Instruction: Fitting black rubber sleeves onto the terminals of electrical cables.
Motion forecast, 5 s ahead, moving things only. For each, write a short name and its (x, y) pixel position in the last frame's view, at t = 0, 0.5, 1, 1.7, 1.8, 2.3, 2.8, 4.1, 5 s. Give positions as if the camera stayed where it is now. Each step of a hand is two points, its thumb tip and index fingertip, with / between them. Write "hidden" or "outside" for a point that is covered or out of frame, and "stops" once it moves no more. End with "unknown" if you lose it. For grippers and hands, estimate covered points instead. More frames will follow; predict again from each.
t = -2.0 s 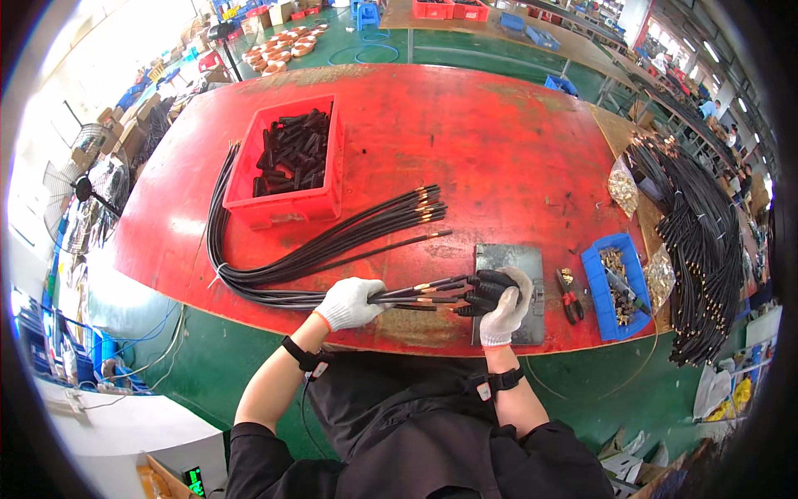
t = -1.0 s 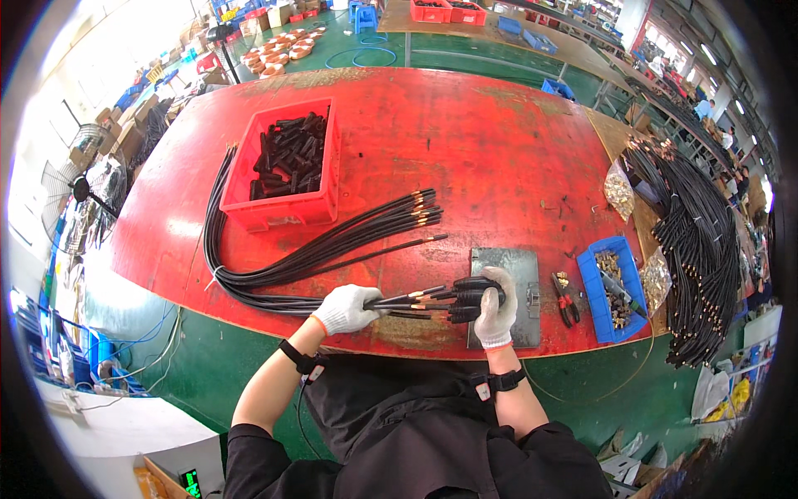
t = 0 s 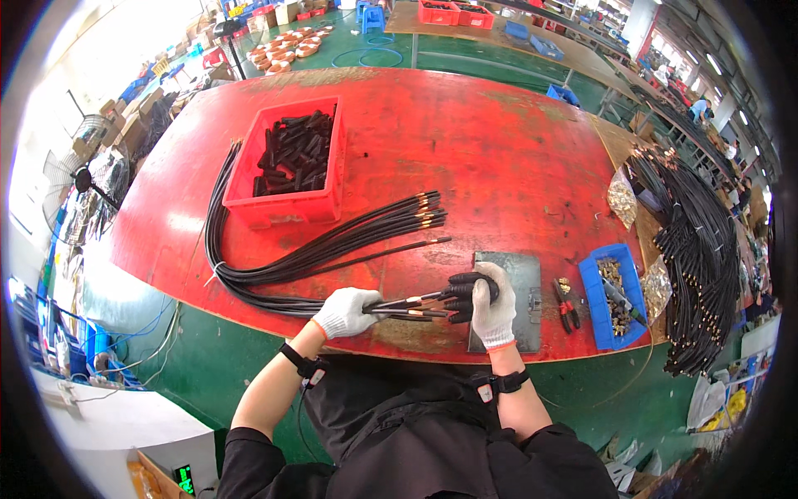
bunch of black rubber sleeves: (468, 297) (462, 304) (468, 298) (466, 304) (467, 304) (465, 303) (458, 308) stops
left hand: (385, 315)/(376, 309) (387, 317)/(382, 312) (384, 314)/(380, 310) (388, 317)/(380, 316) (389, 317)/(381, 315) (387, 320)/(380, 313) (387, 324)/(381, 316) (390, 328)/(384, 323) (389, 332)/(383, 329)
right hand: (480, 283)/(480, 269) (480, 290)/(474, 276) (497, 279)/(475, 269) (493, 287)/(479, 277) (495, 289)/(480, 278) (490, 291)/(482, 279) (482, 293)/(472, 282) (484, 295)/(477, 285) (481, 298)/(473, 289)

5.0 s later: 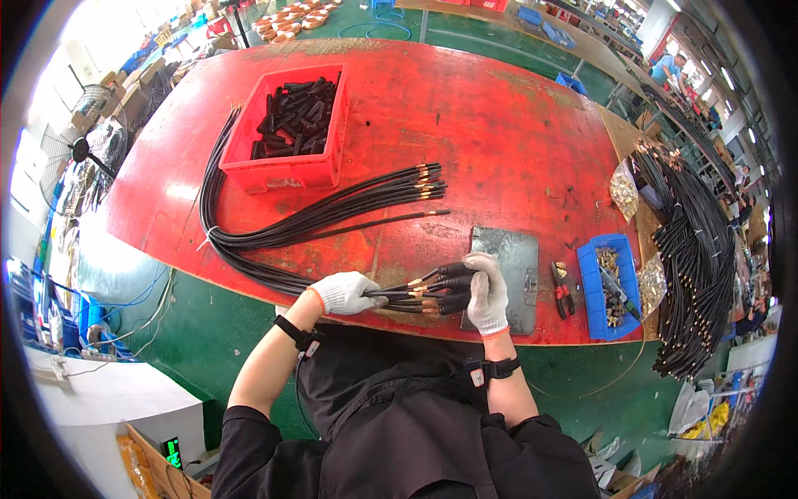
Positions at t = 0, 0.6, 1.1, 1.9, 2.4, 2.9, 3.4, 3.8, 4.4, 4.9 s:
bunch of black rubber sleeves: (455, 287) (458, 288) (449, 295) (456, 275) (456, 278) (453, 280) (448, 284) (447, 277) (439, 242) (437, 238)
black rubber sleeve: hidden hidden hidden hidden hidden hidden (447, 303) (451, 302) (390, 305) (390, 305)
left hand: (382, 303)/(376, 300) (382, 306)/(379, 304) (385, 305)/(376, 305) (386, 295)/(373, 283) (386, 297)/(372, 286) (389, 300)/(373, 292) (388, 304)/(374, 297) (388, 290)/(376, 285) (391, 262)/(380, 260) (392, 266)/(382, 261)
right hand: (478, 273)/(470, 263) (484, 271)/(472, 262) (466, 275)/(460, 269) (478, 261)/(475, 251) (484, 257)/(466, 254) (481, 262)/(466, 257) (474, 269)/(467, 259) (467, 261)/(467, 257) (463, 215)/(457, 219) (444, 202)/(447, 205)

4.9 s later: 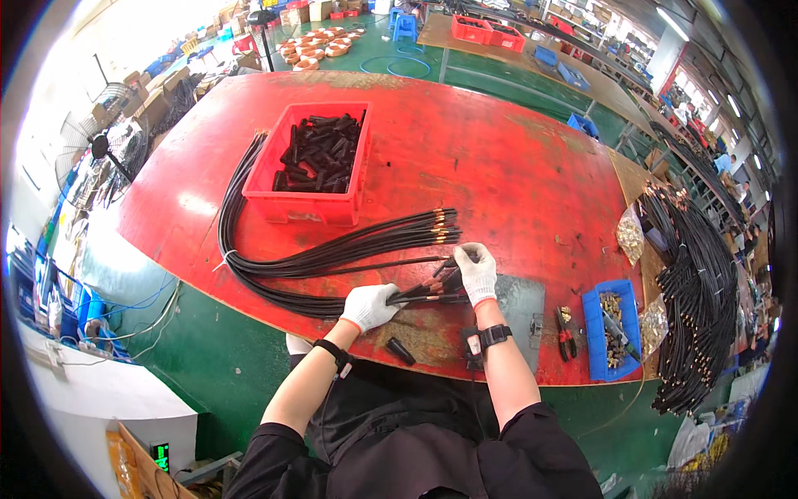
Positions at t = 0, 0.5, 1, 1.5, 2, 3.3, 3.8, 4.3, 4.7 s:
bunch of black rubber sleeves: (449, 281) (447, 282) (458, 288) (453, 294) (454, 300) (455, 291) stops
black rubber sleeve: (400, 351) (400, 351) (400, 351) (400, 351) (400, 351) (400, 351) (400, 351) (400, 351) (421, 330)
left hand: (404, 304)/(394, 299) (402, 306)/(405, 286) (402, 305)/(415, 291) (398, 316)/(414, 303) (405, 327)/(418, 309) (392, 322)/(402, 312) (390, 320)/(400, 309) (397, 311)/(399, 303) (394, 334)/(399, 323)
right hand: (458, 246)/(461, 249) (457, 254)/(461, 255) (463, 262)/(465, 259) (474, 288)/(475, 282) (477, 307)/(473, 301) (477, 309)/(472, 309) (445, 326)/(441, 316) (447, 339)/(456, 334) (397, 361)/(407, 344)

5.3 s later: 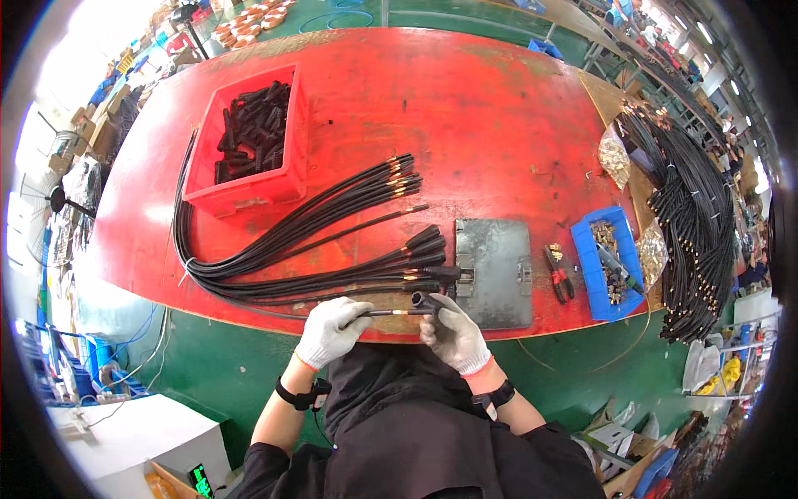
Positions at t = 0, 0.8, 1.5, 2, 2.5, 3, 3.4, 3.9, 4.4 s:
black rubber sleeve: (429, 306) (456, 311) (459, 318) (450, 303) (412, 312) (377, 313) (364, 311) stops
black cable with copper terminal: (277, 313) (300, 314) (296, 319) (292, 315) (291, 317) (289, 311) stops
left hand: (369, 319)/(370, 309) (403, 327)/(402, 314) (392, 328)/(394, 317) (391, 322)/(392, 308) (397, 331)/(397, 293) (380, 323)/(386, 300) (374, 289)/(375, 274) (388, 277)/(389, 270) (379, 274)/(381, 267)
right hand: (445, 309)/(431, 298) (469, 314)/(467, 293) (457, 330)/(462, 306) (446, 315)/(451, 296) (408, 315)/(411, 304) (419, 309)/(420, 309) (466, 302)/(475, 286) (459, 280)/(456, 264) (442, 271)/(448, 251)

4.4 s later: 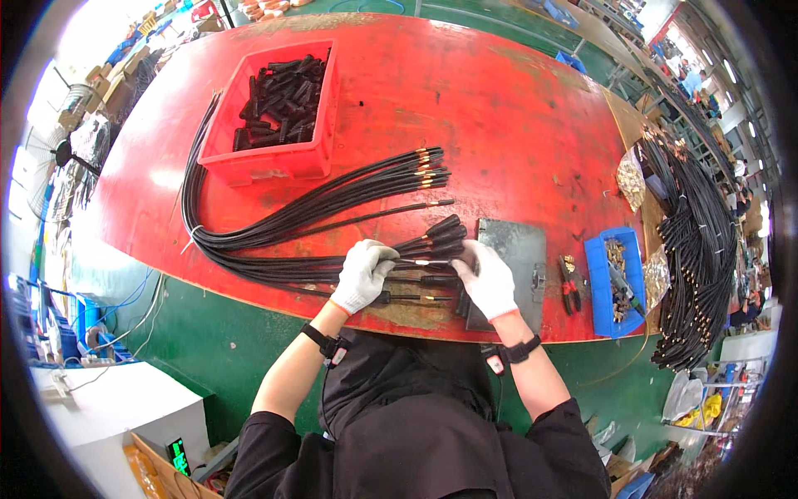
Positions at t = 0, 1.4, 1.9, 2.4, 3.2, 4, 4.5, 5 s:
bunch of black rubber sleeves: (445, 240) (445, 240) (445, 240) (445, 240) (444, 241) (451, 250) (442, 254) (383, 260)
black rubber sleeve: (464, 261) (481, 301) (423, 278) (414, 275) (403, 273) (403, 273) (403, 273) hidden
black cable with copper terminal: (318, 266) (306, 280) (304, 275) hidden hidden hidden hidden hidden
left hand: (390, 263)/(393, 257) (390, 295)/(397, 284) (389, 282)/(393, 270) (393, 304)/(392, 269) (399, 255)/(395, 246) (386, 267)/(387, 241) (349, 305)/(339, 260) (353, 302)/(341, 256)
right hand: (454, 267)/(461, 247) (485, 290)/(482, 290) (428, 277)/(436, 257) (452, 273)/(460, 261) (438, 278)/(436, 271) (446, 271)/(450, 249) (432, 240)/(437, 218) (368, 254)/(376, 230)

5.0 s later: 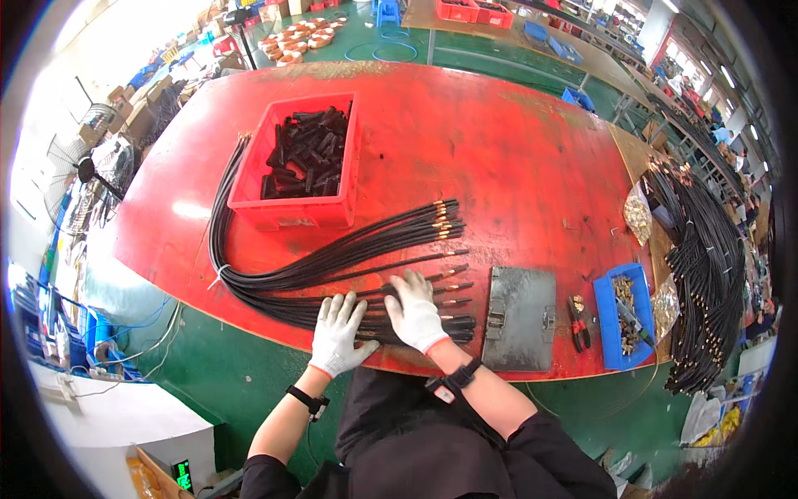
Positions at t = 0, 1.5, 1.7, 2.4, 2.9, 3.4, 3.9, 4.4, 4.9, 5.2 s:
handful of black rubber sleeves: hidden hidden hidden hidden hidden hidden hidden hidden (327, 184) (322, 141)
left hand: (373, 344)/(362, 302) (374, 355)/(371, 312) (375, 355)/(372, 310) (386, 347)/(382, 309) (329, 322)/(321, 287) (323, 325)/(319, 297) (329, 323)/(327, 292) (330, 325)/(329, 294) (320, 325)/(317, 296) (319, 326)/(318, 300)
right hand: (387, 300)/(395, 278) (442, 348)/(445, 324) (443, 355)/(438, 338) (400, 327)/(415, 300) (445, 292)/(446, 276) (338, 175)/(316, 154) (358, 187)/(319, 187) (364, 200)/(336, 192) (343, 194)/(336, 191) (319, 160)/(319, 154)

